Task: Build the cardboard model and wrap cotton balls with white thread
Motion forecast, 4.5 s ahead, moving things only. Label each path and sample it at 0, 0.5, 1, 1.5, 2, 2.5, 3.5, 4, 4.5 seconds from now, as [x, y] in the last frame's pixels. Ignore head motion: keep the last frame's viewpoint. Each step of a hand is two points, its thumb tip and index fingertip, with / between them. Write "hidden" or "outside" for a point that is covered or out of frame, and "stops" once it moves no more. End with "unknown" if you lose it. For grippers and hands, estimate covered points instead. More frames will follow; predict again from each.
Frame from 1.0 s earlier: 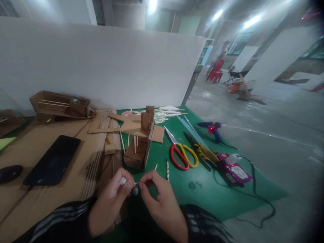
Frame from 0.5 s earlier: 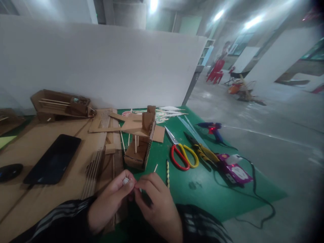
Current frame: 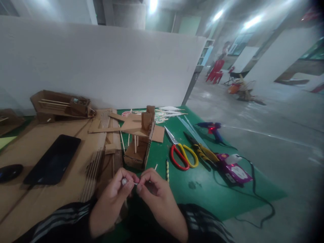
white cotton ball with thread: [124, 182] [126, 184] [124, 184] [124, 185] [124, 186] [129, 190] [124, 186] [126, 189] [123, 189]
left hand: [133, 178]/[133, 185] [136, 182]/[134, 188] [134, 181]/[132, 180] [134, 183]/[134, 185] [134, 184]/[135, 189] [135, 186]/[140, 184] [136, 188]/[134, 192] [136, 188]/[139, 190] [134, 189]/[133, 193]
right hand: [138, 184]/[140, 188] [138, 182]/[140, 187] [140, 184]/[137, 188] [139, 185]/[137, 188] [143, 184]/[141, 188] [142, 188]/[140, 192] [141, 189]/[139, 193] [141, 187]/[141, 194] [142, 190]/[140, 193]

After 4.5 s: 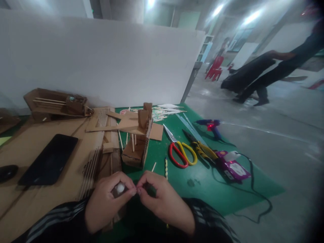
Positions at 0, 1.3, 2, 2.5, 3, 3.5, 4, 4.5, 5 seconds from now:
white cotton ball with thread: [120, 188] hidden [130, 196] stops
left hand: [132, 188]/[131, 192] [137, 181]/[135, 188] [137, 180]/[134, 187] [138, 181]/[135, 185] [136, 183]/[135, 178] [135, 182]/[134, 185] [134, 180]/[133, 187] [132, 179]/[132, 187] [130, 179]/[130, 186]

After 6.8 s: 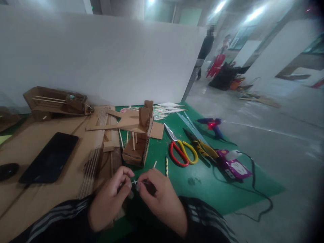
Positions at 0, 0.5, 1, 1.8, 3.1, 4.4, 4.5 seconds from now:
left hand: [131, 180]/[133, 178] [128, 181]/[131, 178] [134, 184]/[138, 184] [133, 185]/[133, 191] [132, 184]/[131, 193] [131, 188]/[129, 195] [131, 188]/[129, 196]
right hand: [141, 183]/[138, 186] [142, 182]/[138, 185] [142, 182]/[138, 185] [138, 186]/[134, 186] [142, 185]/[140, 189] [139, 187]/[136, 193] [139, 187]/[137, 194]

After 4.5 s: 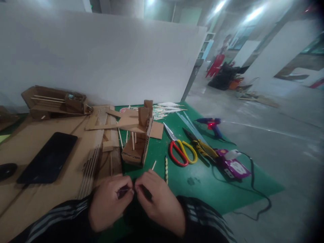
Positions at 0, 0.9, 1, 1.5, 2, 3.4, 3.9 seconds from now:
left hand: [130, 188]/[128, 196] [130, 189]/[128, 197] [130, 190]/[127, 196] [130, 183]/[129, 193] stops

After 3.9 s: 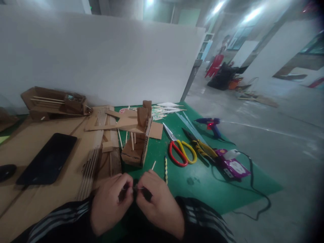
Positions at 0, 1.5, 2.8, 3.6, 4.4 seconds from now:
left hand: [129, 186]/[130, 191] [131, 184]/[131, 191] [131, 188]/[131, 197] [131, 185]/[126, 199] [124, 178]/[123, 191]
right hand: [141, 191]/[140, 197] [140, 188]/[140, 193] [144, 174]/[147, 182] [145, 173]/[149, 180] [157, 164]/[160, 172]

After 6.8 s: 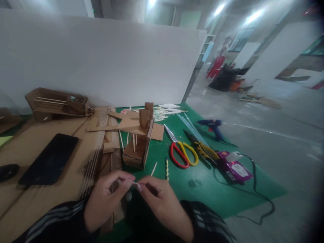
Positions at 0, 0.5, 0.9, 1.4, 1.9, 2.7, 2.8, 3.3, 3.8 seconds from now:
white cotton ball with thread: [139, 188] hidden hidden hidden hidden [145, 189] stops
left hand: [130, 178]/[132, 181] [129, 182]/[131, 185] [132, 183]/[132, 180] [135, 189]/[136, 190] [135, 188]/[134, 190] [133, 184]/[136, 186] [134, 183]/[137, 184] [134, 183]/[134, 183] [133, 186]/[141, 188]
right hand: [137, 185]/[134, 192] [139, 185]/[136, 192] [139, 186]/[136, 192] [142, 185]/[135, 184] [141, 186]/[133, 182] [141, 190]/[138, 191] [141, 189]/[138, 190] [142, 190]/[137, 185] [142, 186]/[138, 188]

